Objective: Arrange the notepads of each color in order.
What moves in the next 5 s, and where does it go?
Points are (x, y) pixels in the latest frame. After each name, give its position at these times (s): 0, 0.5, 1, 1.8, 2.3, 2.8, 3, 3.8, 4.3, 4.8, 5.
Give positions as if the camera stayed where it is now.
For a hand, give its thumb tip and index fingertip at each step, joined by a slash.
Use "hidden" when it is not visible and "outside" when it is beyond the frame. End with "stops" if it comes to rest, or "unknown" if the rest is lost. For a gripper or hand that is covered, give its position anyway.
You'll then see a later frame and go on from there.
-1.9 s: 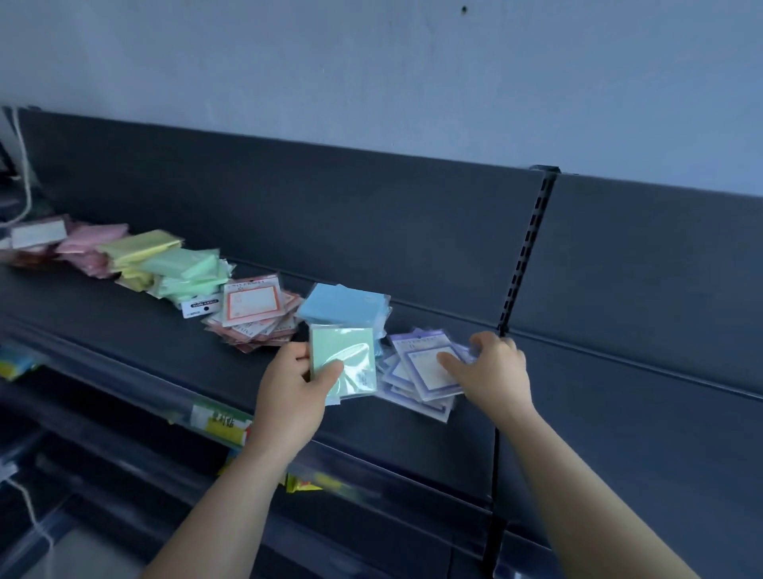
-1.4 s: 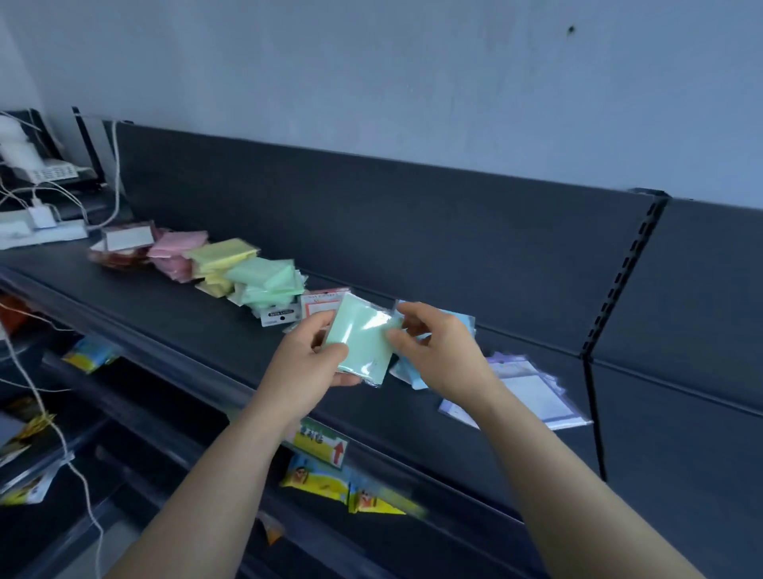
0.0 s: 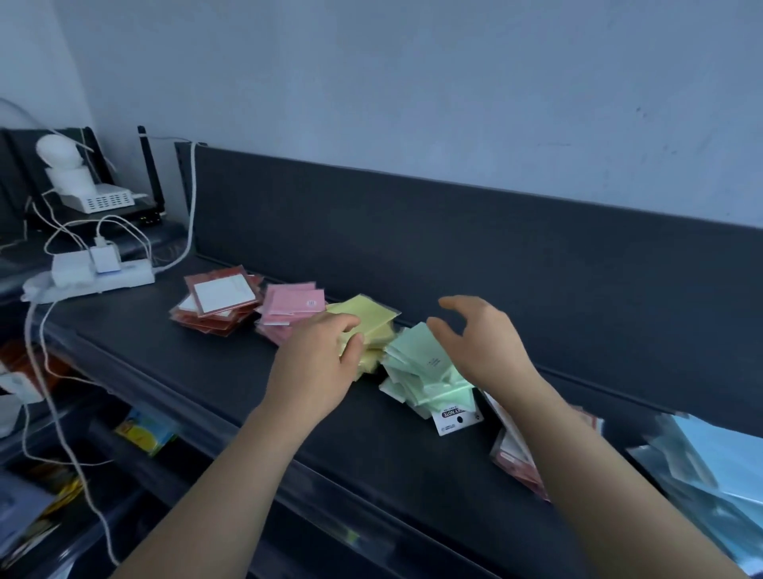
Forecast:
bunch of red notepad packs: (222, 296) (222, 296) (222, 296) (222, 296) (212, 293) (184, 307) (173, 297) (174, 286) (182, 296) (171, 300) (168, 296)
bunch of pink notepad packs: (292, 304) (292, 304) (286, 300) (285, 296) (259, 288) stops
left hand: (357, 329)/(358, 313) (246, 299)/(248, 292) (281, 297)/(278, 308) (262, 279)/(272, 280) (191, 283)/(189, 289) (170, 298)/(181, 290) (161, 292)/(169, 280) (156, 275)/(169, 261) (166, 284)/(178, 271) (157, 280)/(161, 277) (152, 278)/(158, 274)
right hand: (430, 315)/(441, 294) (305, 290)/(321, 272) (299, 303)/(313, 299) (306, 292)/(319, 284) (215, 298)/(224, 303) (208, 308)/(205, 304) (222, 302)/(237, 291) (220, 262)/(230, 256) (213, 279)/(210, 278) (224, 305)/(271, 291) (229, 295)/(264, 270)

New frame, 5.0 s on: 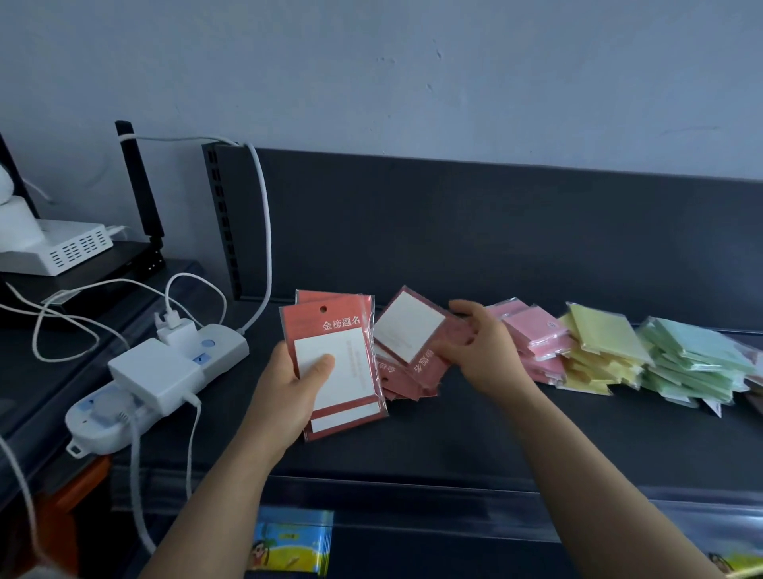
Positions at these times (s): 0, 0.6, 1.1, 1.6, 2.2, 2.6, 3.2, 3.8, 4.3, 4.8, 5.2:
bunch of red notepad packs: (335, 369) (379, 385) (313, 375) (332, 365) (322, 359) (320, 356) (350, 355) (317, 363) (323, 356) (335, 365) (309, 360)
left hand: (328, 351)/(318, 343) (385, 373)/(354, 354) (305, 362)/(287, 352) (323, 354)/(303, 345) (314, 353)/(286, 340) (306, 349)/(283, 337) (346, 342)/(315, 336) (307, 357)/(273, 341) (310, 344)/(284, 324) (338, 361)/(286, 322) (305, 353)/(252, 322)
right hand: (434, 344)/(452, 302) (402, 338)/(396, 319) (417, 370)/(434, 333) (432, 360)/(458, 309) (419, 370)/(432, 345) (434, 356)/(446, 337) (391, 364)/(412, 335) (404, 366)/(448, 340) (447, 317)/(450, 310) (403, 336)/(422, 303) (390, 392)/(401, 344)

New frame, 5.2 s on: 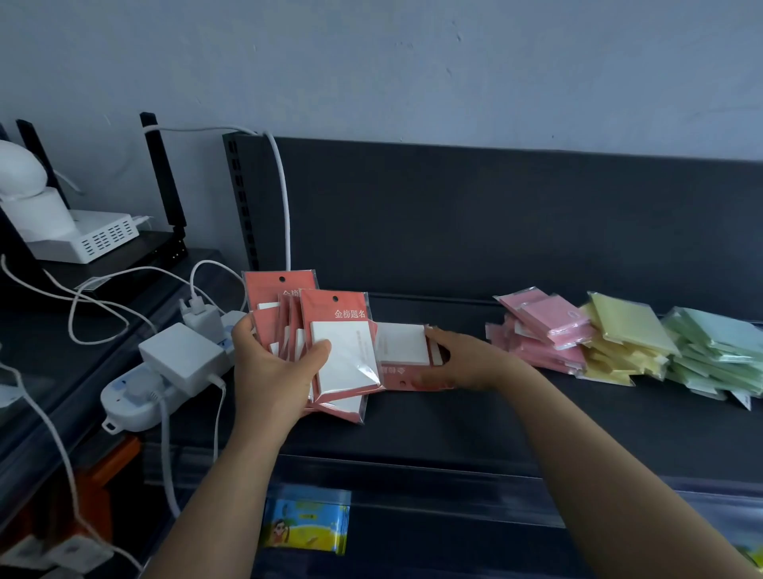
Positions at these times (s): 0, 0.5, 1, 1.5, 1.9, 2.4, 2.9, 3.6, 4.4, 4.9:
bunch of red notepad packs: (328, 346) (328, 347) (338, 324) (365, 324) (373, 320) (391, 286) (398, 289) (406, 287) (402, 291) (401, 283)
left hand: (325, 339)/(274, 307) (324, 339)/(276, 310) (338, 321)/(287, 297) (367, 319)/(318, 300) (379, 326)/(325, 292) (392, 306)/(347, 255) (397, 313)/(378, 267) (411, 299)/(373, 253) (396, 317)/(377, 280) (450, 388)/(403, 352)
right hand: (408, 379)/(418, 332) (416, 382)/(435, 324) (489, 299)/(503, 278) (436, 316)/(440, 322) (399, 326)/(415, 303) (402, 306)/(406, 312) (408, 319)/(413, 280) (400, 308)/(415, 266) (409, 323)/(417, 284) (449, 368)/(452, 326)

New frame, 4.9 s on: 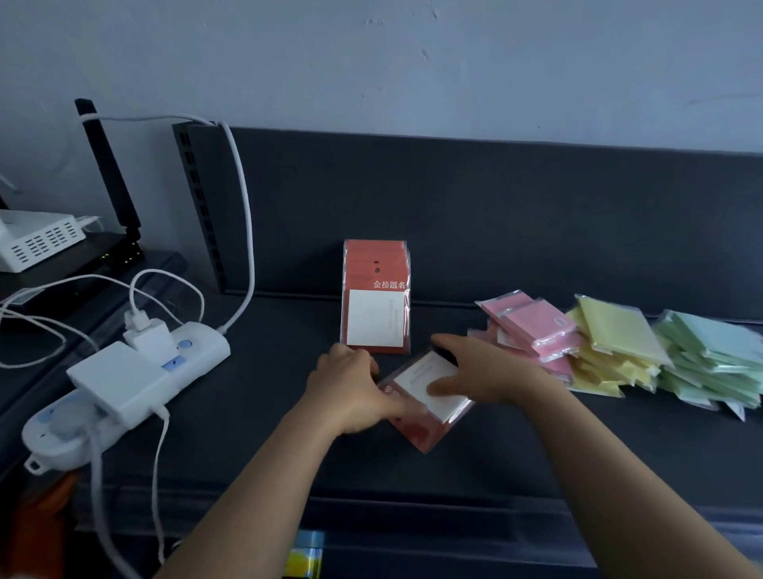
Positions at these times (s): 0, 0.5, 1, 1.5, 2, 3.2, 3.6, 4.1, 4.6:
red notepad pack: (426, 399) (414, 372) (380, 320) (375, 303) (373, 299) stops
bunch of pink notepad packs: (535, 324) (535, 324) (535, 324) (535, 324) (535, 324) (518, 321) (488, 353) (421, 375) (403, 347)
pink notepad pack: hidden hidden hidden hidden hidden hidden (532, 391) (459, 448) (436, 446)
left hand: (426, 408)/(378, 364) (392, 379)/(378, 341) (365, 339)/(349, 323) (359, 333)/(342, 307) (360, 334)/(331, 305) (509, 325)/(500, 317) (476, 366)/(478, 355) (395, 346)/(394, 344) (363, 321)/(360, 321)
right hand: (427, 382)/(431, 334) (426, 368)/(417, 321) (393, 335)/(407, 337) (385, 333)/(408, 313) (387, 336)/(417, 302) (589, 346)/(571, 336) (568, 371)/(552, 356) (546, 388)/(518, 361) (549, 382)/(533, 345)

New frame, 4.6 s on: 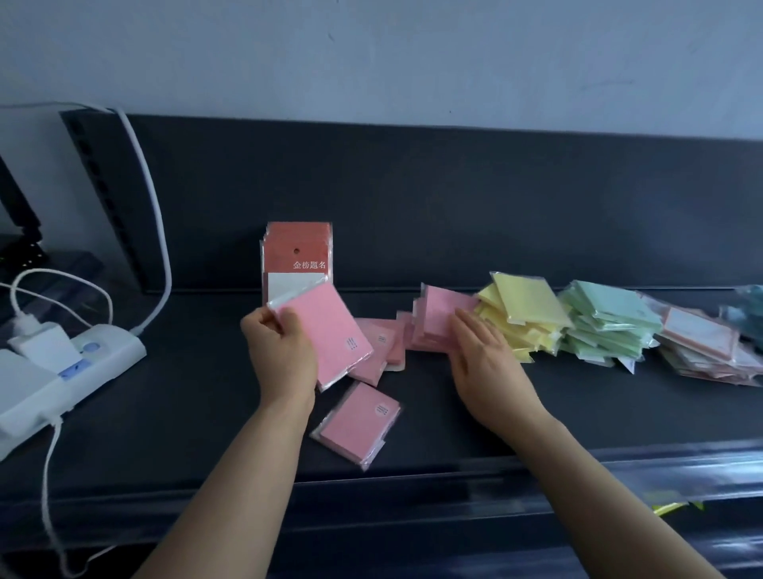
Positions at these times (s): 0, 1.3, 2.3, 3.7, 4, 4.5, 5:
bunch of pink notepad packs: (324, 332) (364, 329) (391, 315) (339, 314) (345, 315) (342, 322) (359, 325)
left hand: (282, 309)/(280, 310) (348, 301)/(350, 301) (379, 324)/(372, 279) (309, 297)/(308, 296) (316, 297)/(315, 298) (314, 301)/(315, 304) (341, 311)/(339, 310)
right hand: (466, 354)/(451, 321) (437, 326)/(439, 302) (416, 293)/(422, 284) (453, 358)/(440, 338) (452, 360)/(458, 353) (481, 349)/(469, 350) (450, 315)/(452, 324)

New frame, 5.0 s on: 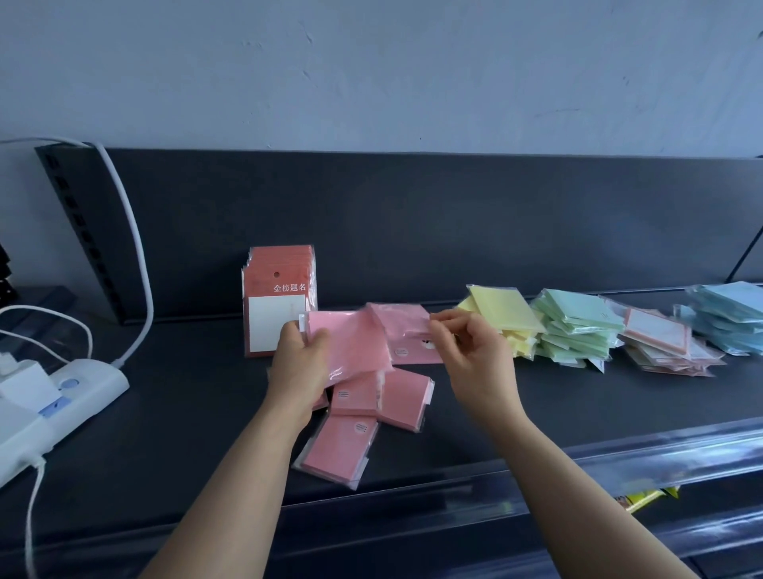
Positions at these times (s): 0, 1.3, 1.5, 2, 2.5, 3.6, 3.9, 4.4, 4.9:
bunch of pink notepad packs: (346, 344) (348, 346) (346, 346) (313, 344) (300, 346) (378, 345) (382, 327) (377, 300) (376, 294)
left hand: (328, 331)/(326, 329) (329, 332)/(332, 323) (336, 310)/(338, 325) (295, 329)/(285, 313) (282, 332)/(270, 318) (358, 348)/(339, 314) (359, 330)/(347, 312) (358, 307)/(347, 302) (350, 311)/(341, 298)
right hand: (433, 328)/(435, 336) (434, 336)/(434, 312) (421, 345)/(418, 321) (411, 347)/(411, 319) (405, 338)/(406, 316) (400, 360)/(404, 302) (407, 338)/(403, 313) (409, 314)/(398, 291) (409, 311)/(394, 284)

